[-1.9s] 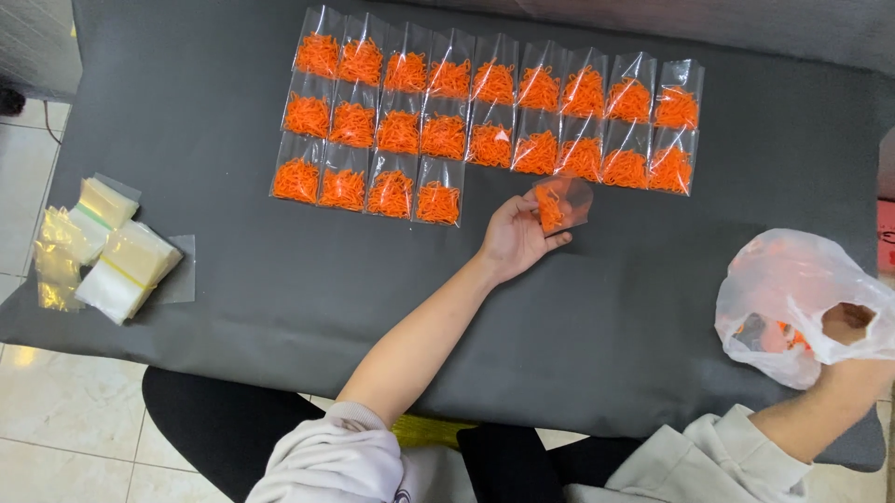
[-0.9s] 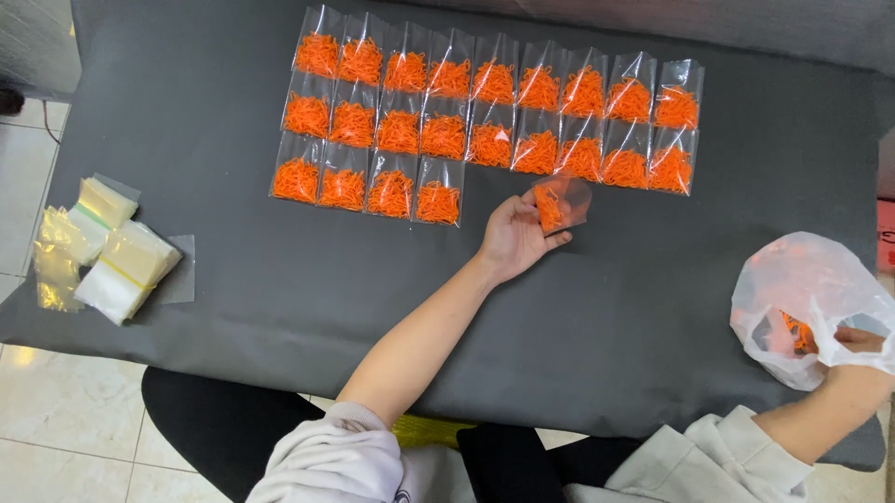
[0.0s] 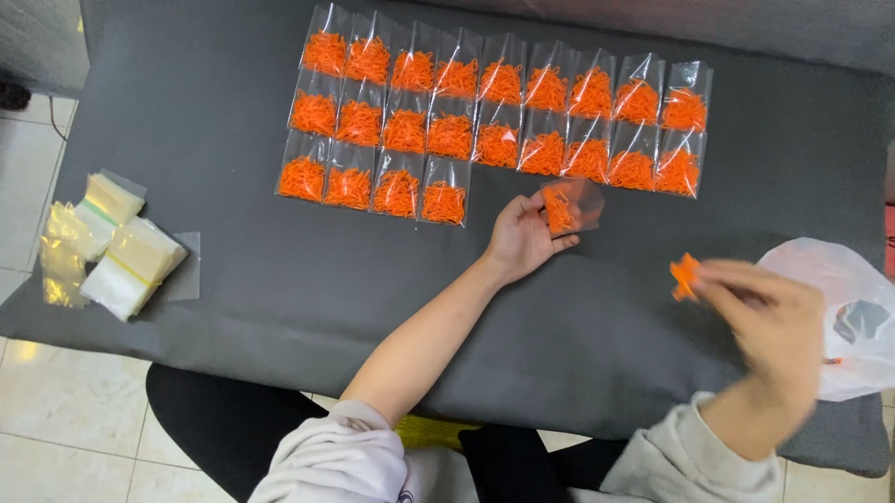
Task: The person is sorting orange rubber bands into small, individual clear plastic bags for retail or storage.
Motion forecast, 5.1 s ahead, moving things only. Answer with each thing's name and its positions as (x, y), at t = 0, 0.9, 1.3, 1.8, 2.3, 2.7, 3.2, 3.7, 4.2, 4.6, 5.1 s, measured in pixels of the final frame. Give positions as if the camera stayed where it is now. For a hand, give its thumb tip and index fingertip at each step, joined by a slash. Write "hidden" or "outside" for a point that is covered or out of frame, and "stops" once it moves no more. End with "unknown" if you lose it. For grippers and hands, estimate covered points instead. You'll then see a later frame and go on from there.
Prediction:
small clear bag of orange rubber bands: (569, 208) (574, 215) (577, 213) (591, 218) (594, 217) (601, 228) (597, 223) (598, 229) (599, 222) (598, 231) (589, 231)
pinch of orange rubber bands: (684, 277) (584, 211) hidden hidden hidden hidden hidden hidden hidden hidden hidden
left hand: (540, 202)/(568, 190) (554, 202)/(570, 197) (549, 195)/(573, 199) (558, 199)/(589, 196) (563, 206)/(590, 200) (571, 213)/(599, 209) (566, 208)/(595, 203) (568, 213)/(599, 208) (569, 212)/(599, 207) (572, 219)/(601, 214) (571, 255)/(595, 219)
right hand: (695, 281)/(696, 276) (596, 211)/(597, 209) (647, 209)/(605, 213) (669, 224)/(610, 209) (680, 236)/(613, 212) (657, 241)/(595, 217) (675, 247)/(611, 214) (663, 249)/(593, 205) (677, 251)/(608, 210) (658, 246)/(593, 215) (612, 250)/(585, 220)

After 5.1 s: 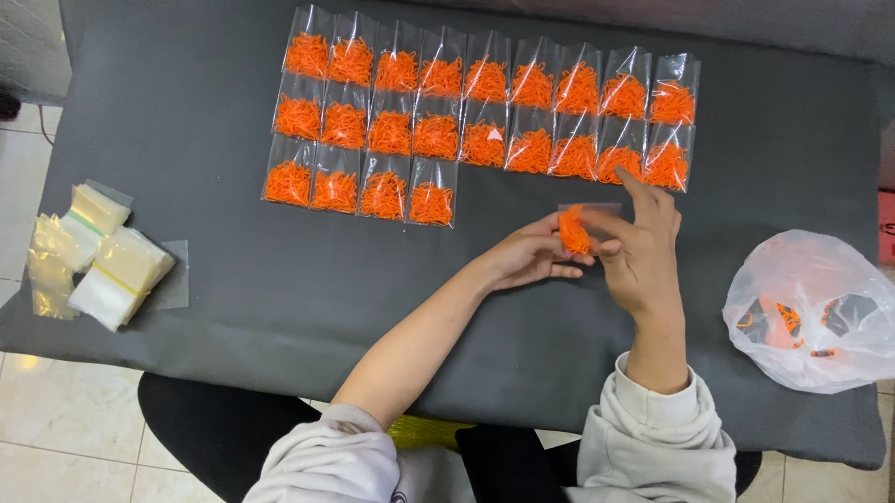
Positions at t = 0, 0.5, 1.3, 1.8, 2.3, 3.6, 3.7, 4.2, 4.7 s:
small clear bag of orange rubber bands: (583, 231) (587, 238) (593, 238) (597, 229) stops
left hand: (566, 255)/(590, 217) (573, 257)/(595, 227) (571, 233)/(602, 228) (567, 222)/(595, 215) (572, 245)/(602, 221) stops
right hand: (605, 252)/(579, 220) (609, 260)/(575, 218) (628, 257)/(582, 217) (669, 257)/(605, 229) (657, 252)/(599, 227) (679, 258)/(615, 221) (674, 255)/(615, 233) (674, 253)/(610, 228) (656, 244)/(598, 222)

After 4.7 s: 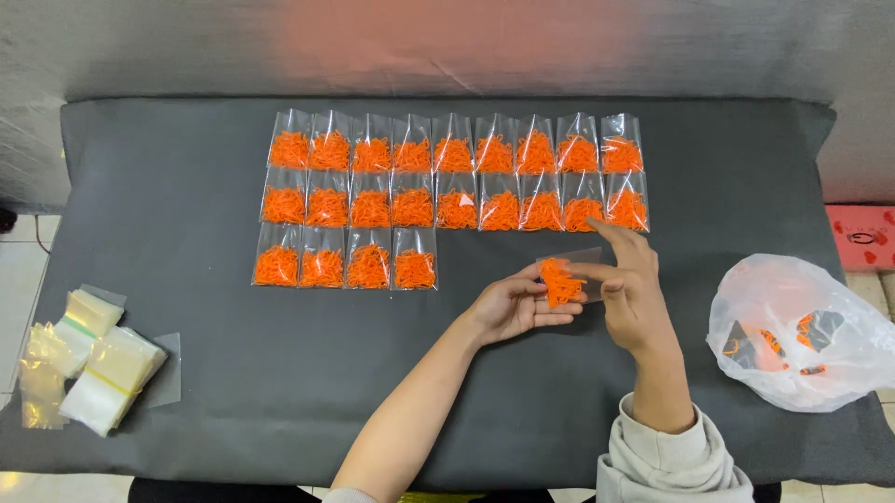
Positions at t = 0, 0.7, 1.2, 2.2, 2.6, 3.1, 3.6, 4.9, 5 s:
small clear bag of orange rubber bands: (569, 279) (569, 278) (569, 280) (568, 278) (548, 257) (540, 255) stops
white plastic carrier bag: (799, 333) (799, 333) (799, 333) (799, 333) (799, 333) (799, 333) (792, 321) (769, 326) (769, 325)
left hand: (543, 291)/(567, 263) (543, 288)/(568, 260) (544, 289)/(568, 263) (542, 287)/(566, 261) (523, 268)/(545, 248) (518, 263)/(537, 249) (515, 262)/(532, 246) stops
right hand: (613, 286)/(563, 270) (613, 285)/(566, 275) (616, 284)/(564, 269) (627, 286)/(569, 270) (682, 257)/(637, 276) (743, 347)/(718, 355) (796, 323)/(800, 295) (769, 321)/(778, 320) (767, 323)/(778, 322)

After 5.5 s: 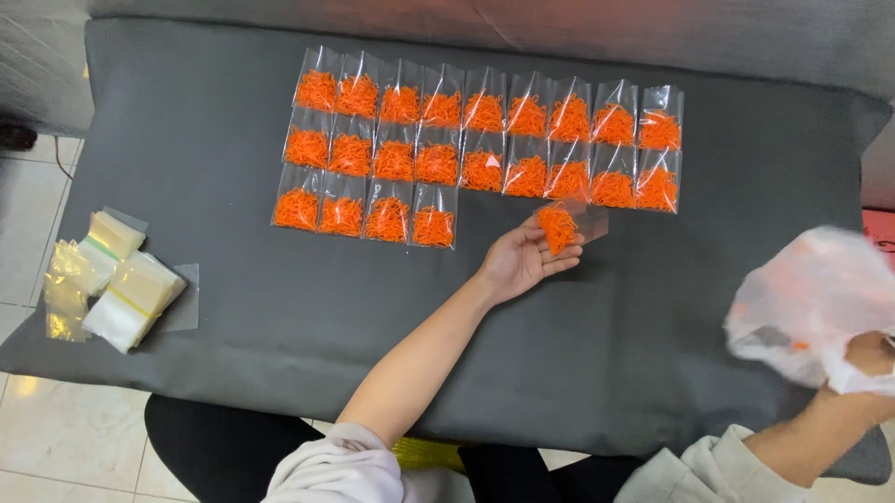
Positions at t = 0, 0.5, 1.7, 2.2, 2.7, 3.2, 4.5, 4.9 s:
pinch of orange rubber bands: hidden (806, 334) (587, 225) hidden hidden hidden hidden hidden
right hand: (820, 324)/(831, 333) (796, 342)/(816, 342) (598, 229)/(591, 216) (593, 219)/(584, 208) (608, 194)/(600, 190) (622, 239)/(592, 215) (648, 259)/(587, 229) (625, 258)/(582, 243)

